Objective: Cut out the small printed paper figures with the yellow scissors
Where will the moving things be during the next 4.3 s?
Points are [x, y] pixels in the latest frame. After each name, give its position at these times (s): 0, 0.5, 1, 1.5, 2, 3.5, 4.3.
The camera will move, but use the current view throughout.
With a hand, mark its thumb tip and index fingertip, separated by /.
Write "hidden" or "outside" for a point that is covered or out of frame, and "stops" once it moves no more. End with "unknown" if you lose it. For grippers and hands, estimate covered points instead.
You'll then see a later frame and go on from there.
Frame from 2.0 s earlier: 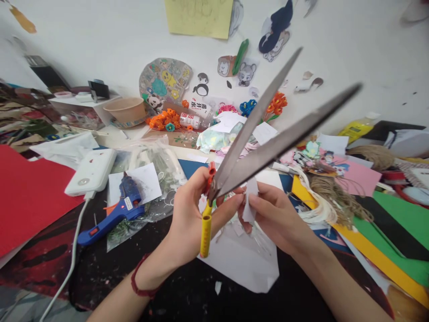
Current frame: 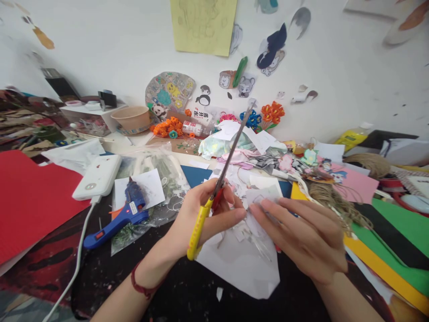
scissors with yellow and red handles: [219, 185] [221, 152] [278, 12] [303, 14] [303, 9] [318, 13] [322, 36]
small printed paper figure: [259, 201] [269, 169] [388, 25] [422, 6] outside [399, 21] [400, 33]
left hand: [251, 213]/[229, 207] [255, 175]/[234, 175] [339, 36]/[300, 50] [370, 38]/[330, 45] [371, 37]/[333, 44] [388, 39]/[343, 48] [368, 56]/[326, 69]
right hand: [260, 216]/[249, 218] [273, 183]/[320, 133] [363, 55]/[348, 61] [361, 67]/[362, 56] [367, 62]/[369, 58] [356, 71]/[347, 84] [360, 69]/[353, 72]

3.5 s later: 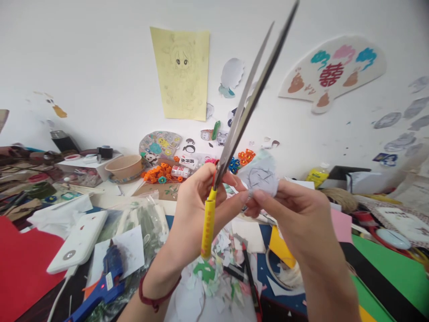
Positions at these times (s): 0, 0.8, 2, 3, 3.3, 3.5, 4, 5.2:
scissors with yellow and red handles: [221, 170] [228, 176] [228, 175] [204, 160] [210, 166] [217, 168] [203, 167] [201, 177]
small printed paper figure: [261, 175] [264, 180] [258, 180] [279, 169] [272, 179] [258, 184] [253, 185] [257, 180]
left hand: [253, 191]/[235, 189] [251, 191]/[231, 197] [245, 189]/[230, 196] [222, 176]/[207, 178] [234, 177]/[220, 184] [244, 182]/[228, 189] [241, 179]/[221, 191] [237, 184]/[219, 192]
right hand: [252, 192]/[249, 199] [254, 191]/[251, 193] [248, 196]/[245, 190] [268, 185]/[265, 188] [275, 189]/[267, 206] [261, 187]/[264, 214] [259, 184]/[253, 203] [246, 205]/[245, 194]

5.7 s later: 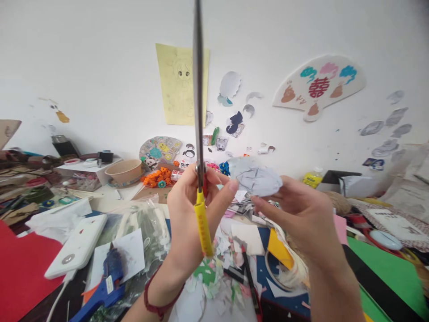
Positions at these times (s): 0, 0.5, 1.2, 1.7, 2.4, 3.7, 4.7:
scissors with yellow and red handles: [200, 170] [208, 167] [217, 170] [223, 174] [241, 186] [250, 195] [249, 194]
small printed paper figure: [255, 177] [254, 187] [263, 198] [262, 198] [284, 183] [287, 191] [288, 190]
left hand: [237, 179]/[217, 188] [241, 181]/[224, 195] [255, 192]/[236, 190] [256, 194]/[236, 194] [244, 199]/[225, 183] [252, 205]/[232, 196] [255, 204]/[231, 197]
right hand: [251, 199]/[252, 184] [266, 194]/[263, 194] [269, 195]/[274, 194] [272, 192]/[269, 188] [292, 185]/[294, 187] [290, 196]/[292, 199] [293, 195]/[293, 205]

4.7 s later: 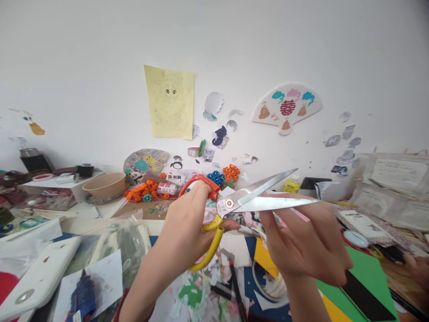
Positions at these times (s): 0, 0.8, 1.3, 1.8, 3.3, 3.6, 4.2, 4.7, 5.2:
scissors with yellow and red handles: [227, 204] [198, 188] [170, 183] [187, 189] [181, 191] [185, 188] [193, 184] [183, 183] [188, 180]
small printed paper figure: [258, 199] [240, 194] [216, 192] [230, 194] [226, 192] [227, 192] [227, 194] [232, 196] [228, 196]
left hand: [232, 214]/[212, 208] [222, 191]/[214, 207] [202, 189]/[188, 196] [214, 196]/[200, 206] [211, 196]/[198, 206] [212, 196]/[198, 206] [216, 194]/[201, 202] stops
right hand: [264, 203]/[261, 212] [260, 205]/[252, 209] [240, 203]/[248, 175] [229, 213]/[228, 215] [221, 218]/[219, 202] [228, 218]/[226, 201] [236, 216]/[242, 206] [241, 208]/[245, 207] [233, 212]/[236, 208]

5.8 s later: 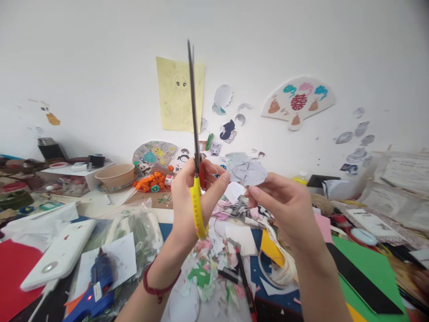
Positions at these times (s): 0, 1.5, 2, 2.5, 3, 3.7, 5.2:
scissors with yellow and red handles: [197, 163] [231, 186] [234, 183] [235, 183] [236, 184] [239, 185] [243, 189]
small printed paper figure: [246, 170] [271, 162] [269, 163] [272, 164] [275, 164] [277, 167] [280, 169]
left hand: [230, 174]/[214, 177] [238, 201]/[224, 185] [243, 198]/[221, 188] [241, 198]/[220, 188] [241, 198]/[220, 190] [240, 200]/[222, 190] [243, 201]/[226, 193]
right hand: [248, 188]/[246, 185] [273, 178]/[280, 177] [272, 179]/[278, 176] [273, 180]/[280, 176] [277, 180]/[282, 176] [282, 182]/[286, 180] [286, 182]/[290, 178]

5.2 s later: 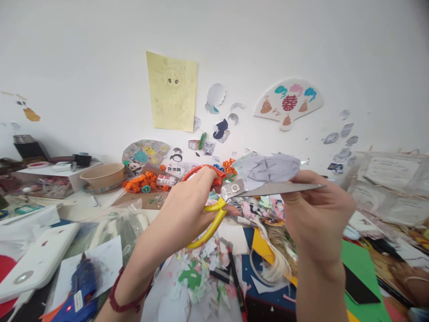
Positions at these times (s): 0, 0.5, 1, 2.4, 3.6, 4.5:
small printed paper figure: [268, 168] [267, 168] [267, 170] [266, 170] [263, 171] [278, 163]
right hand: [274, 181]/[278, 178] [272, 185]/[280, 180] [276, 185]/[284, 180] [274, 187]/[279, 183] [272, 187]/[278, 187] [283, 182]/[294, 182]

